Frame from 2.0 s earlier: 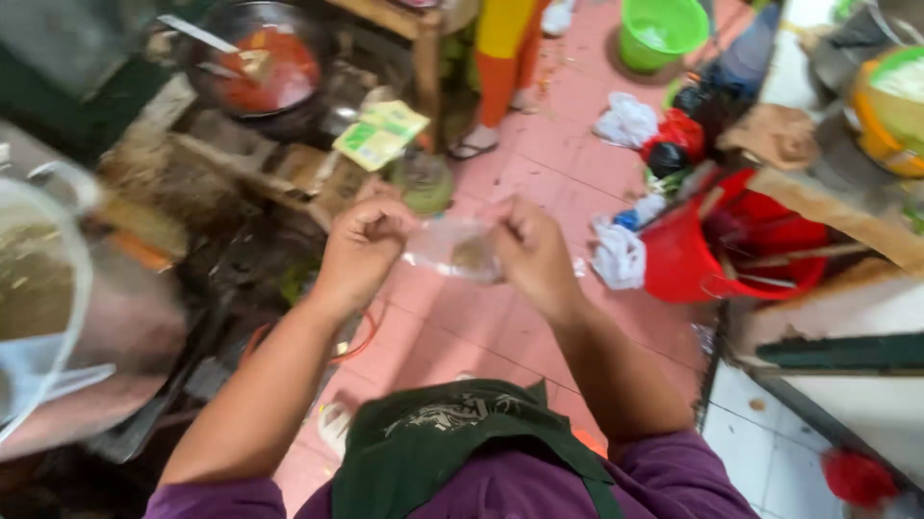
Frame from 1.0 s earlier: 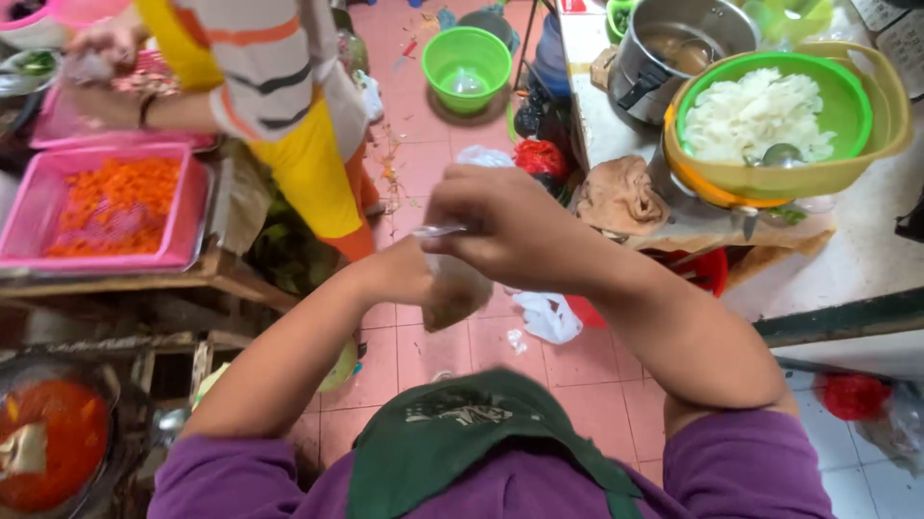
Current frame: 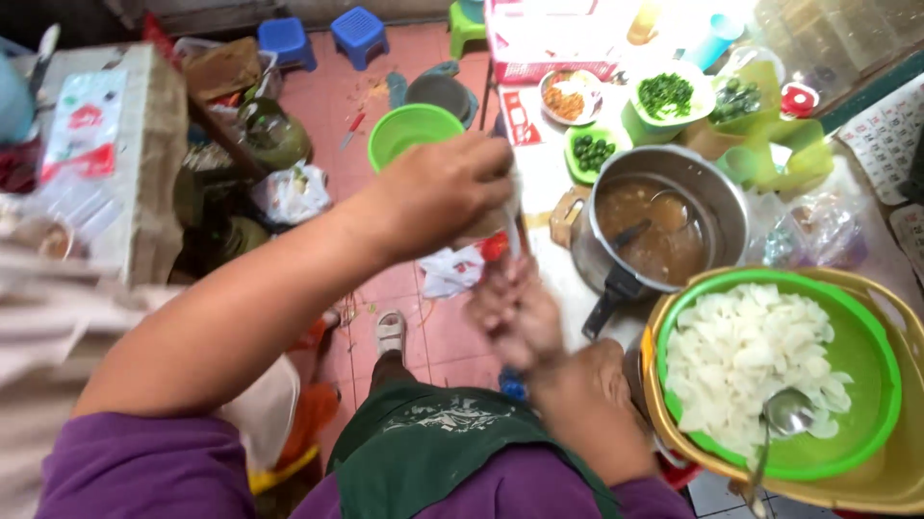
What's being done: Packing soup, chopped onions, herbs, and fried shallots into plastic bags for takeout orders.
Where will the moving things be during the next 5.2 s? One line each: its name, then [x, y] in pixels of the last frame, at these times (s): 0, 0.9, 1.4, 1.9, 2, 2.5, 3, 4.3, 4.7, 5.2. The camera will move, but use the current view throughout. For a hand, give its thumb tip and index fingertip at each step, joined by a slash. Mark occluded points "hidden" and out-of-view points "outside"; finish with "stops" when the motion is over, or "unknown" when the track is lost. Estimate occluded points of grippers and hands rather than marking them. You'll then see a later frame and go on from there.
clear plastic bag of soup: [491, 219] [439, 111] [403, 74] [405, 121] [403, 120] [400, 139] [393, 142] [450, 148] stops
left hand: [483, 204]/[488, 197] outside outside [390, 34]/[382, 24] [388, 39]/[381, 29] [386, 57]/[376, 51] [383, 66]/[391, 60] [422, 73]/[427, 61] [474, 92]/[488, 85] [494, 104]/[502, 104]
right hand: [510, 284]/[511, 279] outside outside [397, 7]/[399, 2] [390, 6]/outside [391, 53]/[394, 57] [393, 58]/[394, 66] [482, 85]/[486, 90] [540, 107]/[548, 105] [543, 106]/[543, 111]

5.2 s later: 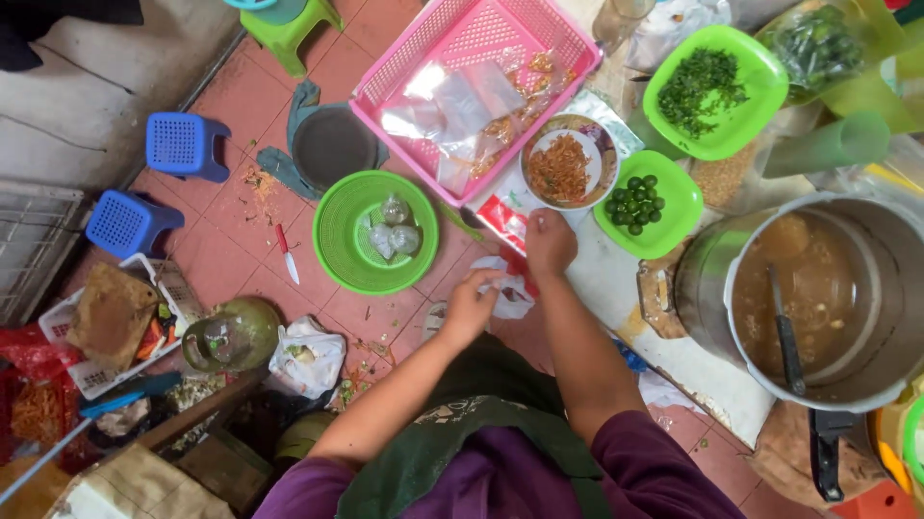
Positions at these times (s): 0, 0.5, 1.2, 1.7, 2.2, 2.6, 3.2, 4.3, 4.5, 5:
clear plastic bag for meat and garnishes: hidden [516, 270] [570, 335] [706, 361] [719, 262] [764, 222] [800, 202] [804, 188] [825, 190] [854, 215]
metal ladle with black handle: [781, 314] [781, 314] [781, 314] [781, 314] [824, 286] [901, 292] [808, 309] [839, 305] [845, 310] outside
left hand: [497, 287]/[503, 275] [505, 273]/[499, 255] [554, 322]/[560, 307] [697, 370]/[718, 324] [713, 247]/[733, 220] [764, 190]/[765, 189] [800, 164]/[801, 176] [818, 158]/[808, 166] [839, 159]/[834, 166] [868, 201]/[864, 210]
right hand: [535, 214]/[536, 215] [534, 282]/[540, 277] [598, 355]/[615, 317] [720, 358]/[767, 320] [848, 326]/[877, 318] [899, 305]/[915, 293] [867, 337]/[852, 333] outside outside/[914, 348] outside

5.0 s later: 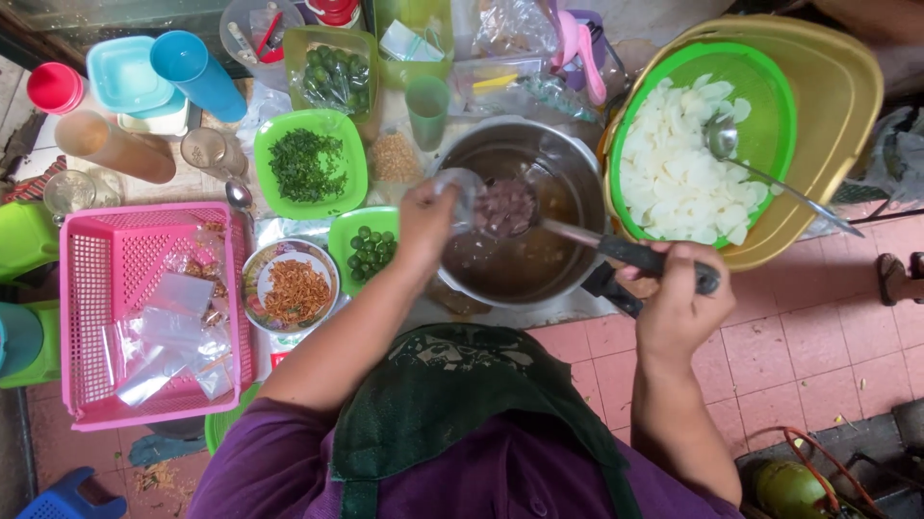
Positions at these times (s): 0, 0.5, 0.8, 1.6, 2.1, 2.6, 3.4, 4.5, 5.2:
clear plastic bag for meat and garnishes: [458, 198] [522, 163] [503, 161] [441, 174] [423, 248] [294, 270] [251, 335] [222, 325] [266, 288]
metal ladle with black handle: [577, 235] [554, 242] [545, 234] [554, 261] [524, 253] [491, 245] stops
left hand: [453, 185]/[461, 189] [489, 138]/[507, 138] [469, 116]/[492, 130] [416, 135]/[429, 137] [407, 247]/[406, 224] [257, 282]/[258, 261] [220, 335]/[224, 330] [193, 322]/[200, 320] [242, 280]/[249, 277]
right hand: [677, 249]/[662, 251] [550, 331]/[554, 324] [550, 332]/[547, 328] [590, 276]/[594, 269] [448, 223]/[439, 217] [326, 224]/[323, 214] [302, 265]/[303, 264] [297, 274]/[291, 270] [311, 205]/[301, 191]

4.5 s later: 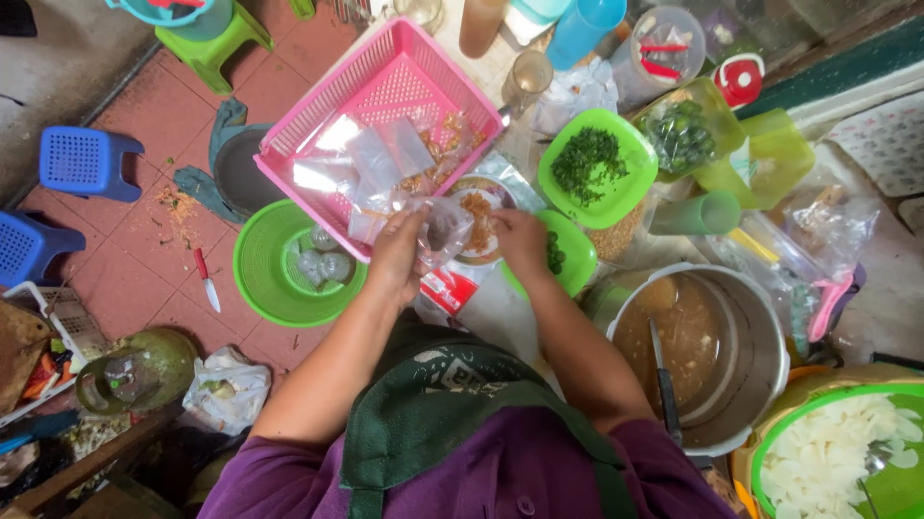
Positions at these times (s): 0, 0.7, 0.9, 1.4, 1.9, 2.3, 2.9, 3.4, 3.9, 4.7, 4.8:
clear plastic bag for meat and garnishes: [440, 231] [492, 234] [492, 238] [525, 253] [572, 271] [577, 272] [581, 278] stops
metal ladle with black handle: [660, 360] [660, 360] [660, 360] [660, 360] [677, 348] [751, 394] [746, 385] [723, 372] [701, 359] [740, 351] [734, 339]
left hand: [425, 210]/[429, 212] [484, 212]/[488, 213] [482, 213]/[483, 214] [529, 220]/[530, 218] [571, 241]/[573, 236] [575, 243]/[577, 240] [576, 248]/[580, 246] [577, 248]/[580, 246] [581, 253]/[580, 249] stops
right hand: [493, 225]/[490, 217] [562, 191]/[567, 174] [572, 191]/[567, 180] [545, 250]/[536, 231] [683, 392]/[704, 393] [762, 418]/[775, 417] [712, 402]/[726, 401] [748, 411]/[750, 411] [744, 405]/[742, 404] [761, 369]/[762, 375] [752, 351]/[758, 356]

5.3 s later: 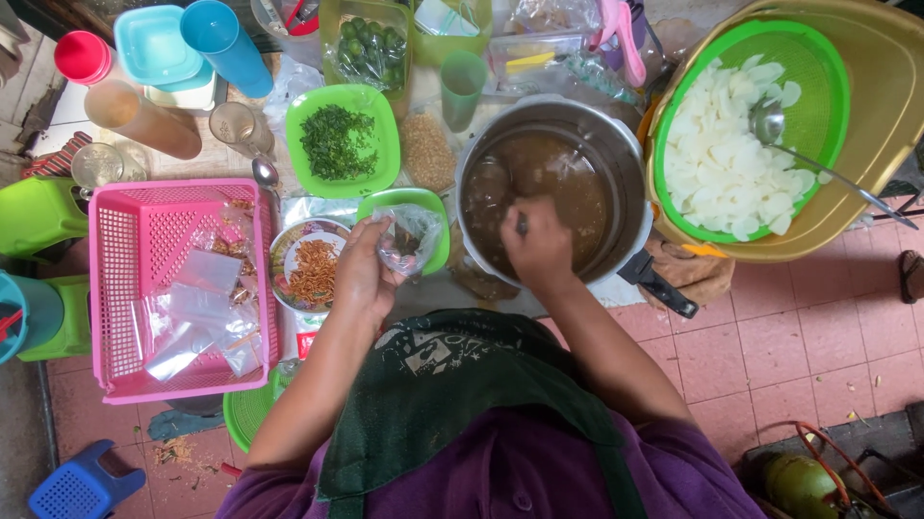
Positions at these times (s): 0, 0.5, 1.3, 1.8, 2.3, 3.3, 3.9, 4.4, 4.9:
clear plastic bag for meat and garnishes: [409, 239] [410, 240] [419, 241] [418, 230] [436, 196] [556, 390] [822, 518] outside outside
metal ladle with black handle: [505, 199] [532, 205] [512, 225] [525, 218] [491, 249] [579, 258] [579, 258] hidden hidden
left hand: [385, 221]/[386, 219] [390, 221]/[390, 216] [398, 221]/[397, 222] [393, 205]/[399, 202] [393, 172]/[426, 166] [567, 361]/[584, 352] [829, 477]/[829, 468] outside outside
right hand: [515, 207]/[523, 206] [562, 212]/[567, 213] [516, 261]/[525, 255] [547, 260]/[553, 258] [518, 371]/[520, 370] [591, 378]/[590, 354] outside outside outside

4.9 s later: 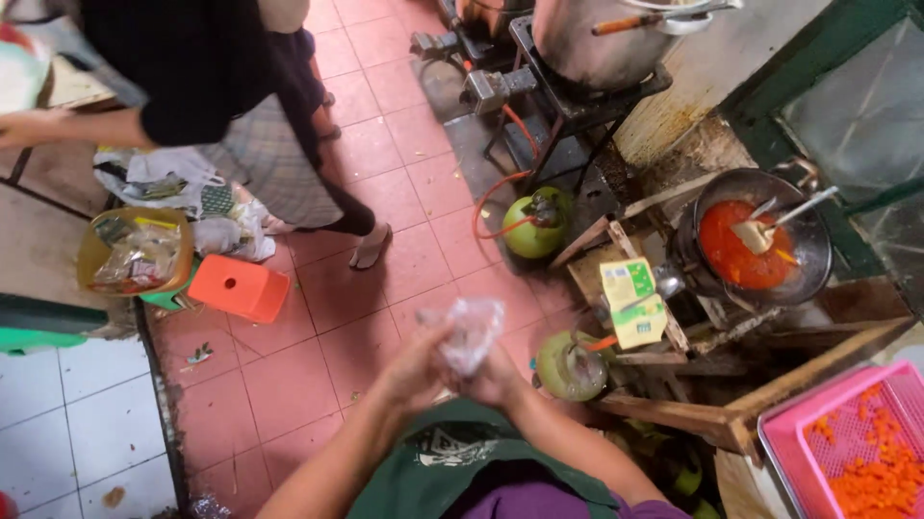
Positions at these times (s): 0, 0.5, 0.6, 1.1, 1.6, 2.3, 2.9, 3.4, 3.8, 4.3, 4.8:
clear plastic bag for meat and garnishes: [469, 334] [439, 235] [440, 250] [487, 317] [537, 310] [539, 385] [506, 386] [503, 363] [522, 365] [521, 367] [564, 348]
translucent plastic measuring jug: hidden hidden [609, 35] [609, 35] [609, 35] [701, 378] [755, 379] [746, 320] [746, 291] [693, 280] [685, 273]
left hand: [446, 322]/[464, 323] [382, 221]/[394, 219] [396, 232]/[409, 231] [462, 292]/[479, 299] [508, 285]/[511, 298] [526, 375]/[535, 369] [497, 382]/[507, 369] [481, 357]/[489, 343] [500, 358]/[510, 346] [501, 358]/[512, 344] [549, 341]/[561, 323]
right hand: [473, 327]/[448, 332] [485, 261]/[502, 218] [487, 268]/[493, 233] [514, 296]/[487, 288] [587, 331]/[586, 312] [654, 393]/[711, 408] [772, 412]/[802, 405] [764, 340]/[760, 332] [759, 316]/[757, 312] [717, 300]/[715, 297] [716, 302]/[726, 290]

